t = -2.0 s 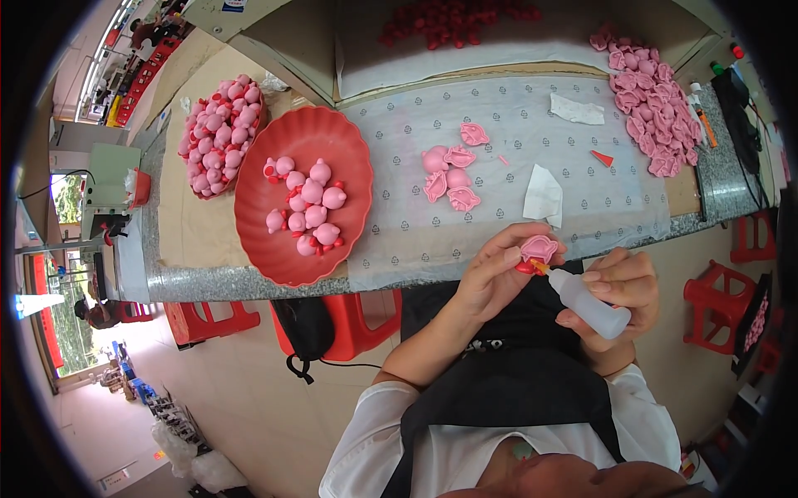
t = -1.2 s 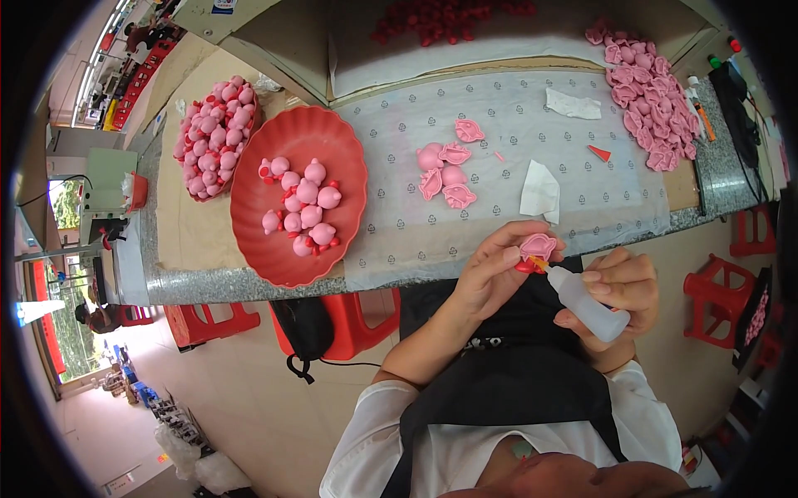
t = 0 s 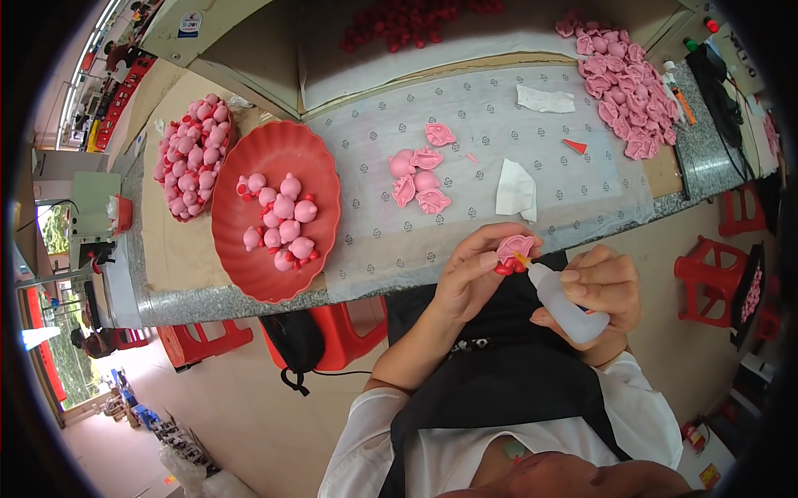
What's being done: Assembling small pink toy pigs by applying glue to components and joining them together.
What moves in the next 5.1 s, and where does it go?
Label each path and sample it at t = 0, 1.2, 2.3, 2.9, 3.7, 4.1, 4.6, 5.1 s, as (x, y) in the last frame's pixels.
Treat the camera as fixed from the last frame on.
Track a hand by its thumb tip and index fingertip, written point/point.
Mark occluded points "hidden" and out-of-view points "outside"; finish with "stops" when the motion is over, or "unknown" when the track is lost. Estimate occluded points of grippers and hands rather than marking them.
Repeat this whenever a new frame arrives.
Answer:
translucent glue bottle with orange nozzle: (565, 305) (574, 296) (576, 295) (588, 288) (577, 289) (567, 299) (562, 294) (564, 303)
pink toy pig body with red feet: (514, 253) (508, 252) (506, 251) (506, 246) (504, 244) (504, 243) (502, 241) (499, 239)
left hand: (491, 258)/(519, 228) (482, 257)/(515, 222) (479, 260)/(509, 221) (479, 256)/(506, 214) (479, 256)/(501, 212) (480, 256)/(499, 209) (479, 253)/(495, 207) (475, 252)/(493, 206)
right hand: (528, 315)/(571, 288) (532, 308)/(578, 282) (533, 308)/(583, 280) (549, 304)/(598, 275) (536, 302)/(585, 273) (527, 309)/(573, 286) (525, 300)/(568, 281) (524, 312)/(568, 288)

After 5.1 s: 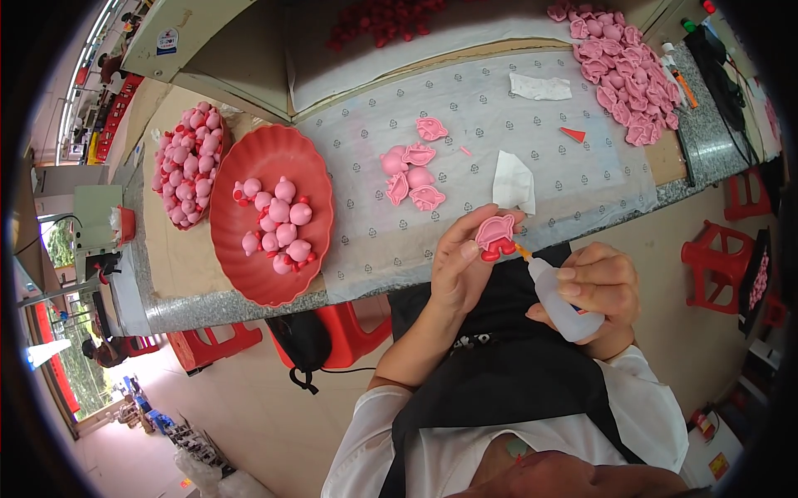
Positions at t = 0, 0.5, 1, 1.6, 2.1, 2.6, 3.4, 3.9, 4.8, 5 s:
translucent glue bottle with orange nozzle: (562, 303) (582, 288) (584, 286) (570, 298) (565, 298) (561, 301) (555, 296) (641, 228) (625, 137) (594, 105)
pink toy pig body with red feet: (495, 235) (492, 236) (492, 236) (495, 236) (497, 239) (499, 242) (473, 237) (457, 234) (451, 223) (458, 231)
right hand: (521, 311)/(565, 288) (540, 308)/(593, 274) (544, 304)/(598, 272) (532, 319)/(581, 288) (527, 321)/(576, 287) (524, 324)/(573, 291) (518, 317)/(568, 285) (619, 239)/(653, 218) (609, 131)/(612, 116) (596, 109)/(597, 93)

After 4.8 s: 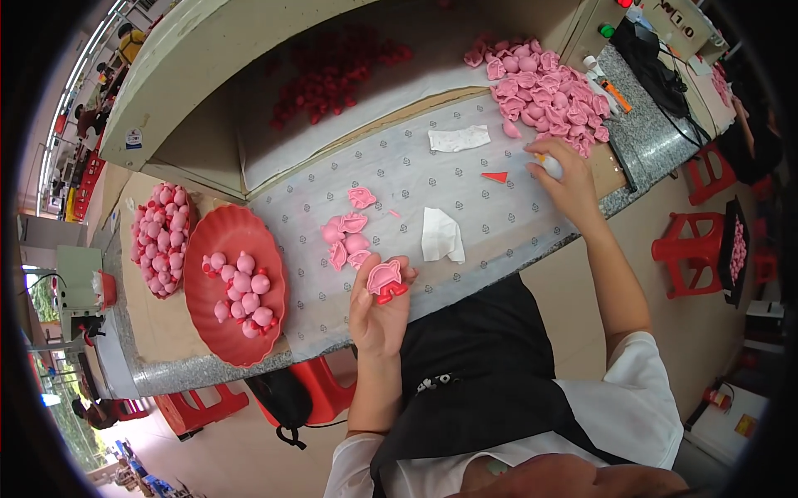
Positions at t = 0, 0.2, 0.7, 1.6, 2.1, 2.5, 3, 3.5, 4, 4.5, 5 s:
translucent glue bottle with orange nozzle: (551, 167) (520, 142) (517, 148) (568, 199) (569, 203) (558, 247) (496, 283) (485, 284) (490, 295) (476, 294) (472, 295)
pink toy pig body with red feet: (385, 280) (392, 287) (395, 286) (412, 294) (420, 289) (439, 279) (448, 292) (447, 299) (451, 303) (448, 313) (450, 314)
pink toy pig half shell: hidden hidden hidden (543, 207) (544, 206) (520, 251) (457, 292) (453, 295) (454, 300) (450, 308) (448, 309)
left hand: (361, 296)/(373, 253) (367, 305)/(379, 260) (369, 302)/(384, 259) (383, 311)/(402, 265) (393, 300)/(410, 260) (417, 289)/(435, 250) (433, 297)/(441, 253) (434, 305)/(443, 254) (446, 315)/(438, 258) (443, 329)/(455, 290) (450, 327)/(455, 294)
right hand: (535, 165)/(535, 149) (522, 145)/(521, 129) (512, 151)/(514, 135) (555, 208)/(560, 197) (556, 216)/(548, 194) (522, 273)/(520, 238) (466, 311)/(456, 283) (462, 317)/(445, 274) (462, 318)/(446, 288) (463, 311)/(442, 299) (460, 308)/(440, 305)

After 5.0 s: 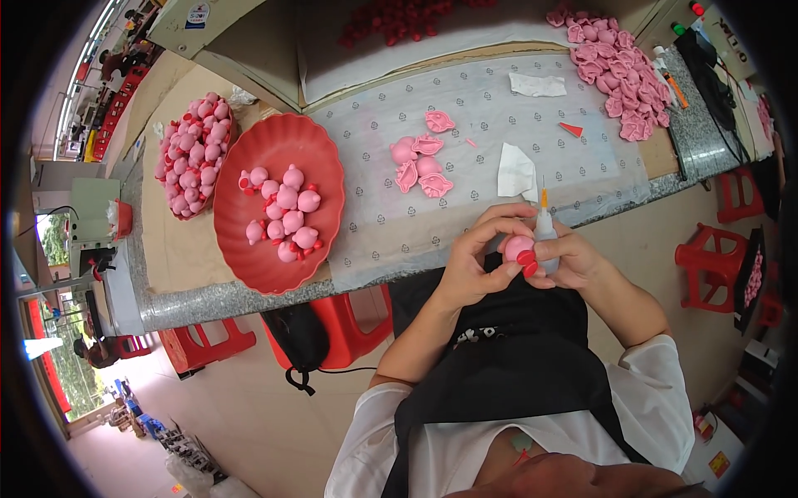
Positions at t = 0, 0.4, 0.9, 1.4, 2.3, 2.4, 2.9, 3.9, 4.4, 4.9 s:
translucent glue bottle with orange nozzle: (545, 237) (556, 236) (560, 271) (557, 265) (565, 238) (564, 238) (540, 184) (599, 190) (530, 261) (573, 200)
pink toy pig body with red feet: (521, 253) (520, 242) (519, 254) (513, 252) (510, 240) (509, 242) (483, 223) (492, 222) (500, 225) (483, 224)
pink toy pig half shell: (520, 248) (523, 239) (522, 254) (516, 252) (513, 240) (510, 242) (483, 221) (491, 221) (500, 223) (485, 224)
white tissue: (516, 173) (516, 173) (516, 173) (516, 173) (516, 173) (516, 173) (514, 174) (566, 196) (494, 239) (522, 157)
left hand: (522, 266)/(528, 233) (508, 268)/(510, 218) (521, 270)/(513, 254) (503, 260)/(499, 248) (509, 258)/(502, 229) (515, 257)/(504, 225) (462, 221)/(494, 209) (494, 231)/(500, 207) (504, 237)/(492, 210) (502, 242)/(482, 201)
right hand: (534, 247)/(509, 244) (524, 259)/(521, 228) (514, 269)/(528, 238) (510, 273)/(524, 241) (528, 245)/(533, 235) (527, 245)/(532, 234) (531, 183)/(530, 166) (576, 181)/(572, 180) (500, 246)/(507, 227) (538, 200)/(545, 180)

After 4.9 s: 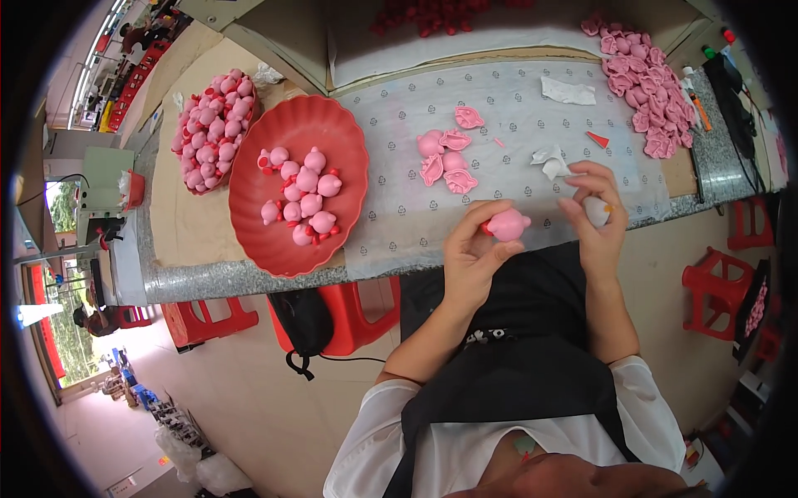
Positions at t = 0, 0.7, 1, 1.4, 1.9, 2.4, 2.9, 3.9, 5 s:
translucent glue bottle with orange nozzle: (596, 210) (577, 233) (571, 233) (584, 227) (570, 231) (568, 211) (569, 220) (569, 236) (590, 138)
pink toy pig body with red feet: (506, 225) (535, 241) (528, 240) (514, 223) (532, 247) (537, 227) (536, 232) (536, 263) hidden
pink toy pig half shell: (509, 225) (538, 241) (530, 239) (515, 218) (533, 243) (537, 222) (538, 229) (538, 256) hidden
left hand: (524, 246)/(508, 202) (531, 261)/(528, 238) (528, 260)/(525, 234) (488, 214)/(524, 214) (513, 234)/(544, 228) (517, 223)/(549, 225) (517, 223)/(547, 221) (516, 252)/(552, 235) (464, 132)/(468, 109)
right hand: (562, 207)/(571, 188) (556, 239)/(554, 230) (552, 239)/(550, 230) (546, 238)/(547, 187) (536, 261)/(530, 232) (546, 240)/(530, 210) (549, 241)/(526, 214) (541, 268)/(529, 238) (563, 139)/(575, 128)

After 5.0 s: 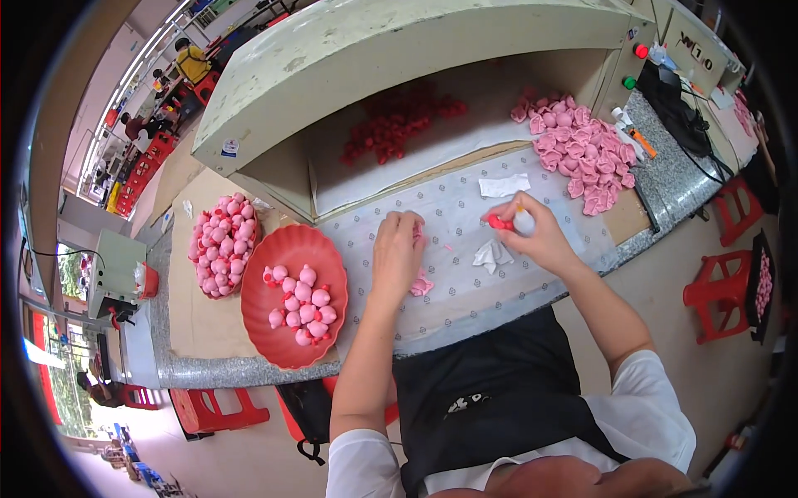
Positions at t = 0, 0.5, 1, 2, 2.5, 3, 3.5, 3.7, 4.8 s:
translucent glue bottle with orange nozzle: (524, 223) (534, 287) (525, 296) (514, 300) (519, 302) (512, 304) (540, 290) (583, 290) (528, 346)
pink toy pig half shell: (416, 232) (474, 280) (484, 291) (479, 298) (484, 303) (484, 309) (461, 304) (477, 307) (484, 312)
red toy feet piece: (499, 222) (509, 280) (498, 292) (491, 299) (497, 300) (494, 318) (465, 319) (478, 323) (483, 327)
left hand: (424, 240)/(425, 221) (473, 275)/(472, 250) (483, 297)/(480, 274) (480, 297)/(478, 293) (483, 299)/(483, 293) (486, 331)/(483, 296) (442, 313)/(463, 283) (455, 314)/(480, 286) (464, 320)/(490, 294)
right hand: (501, 230)/(510, 218) (510, 288)/(509, 273) (497, 300)/(500, 283) (488, 307)/(486, 289) (489, 307)/(494, 295) (495, 312)/(495, 301) (540, 302)/(542, 265) (582, 300)/(594, 269) (501, 370)/(531, 333)

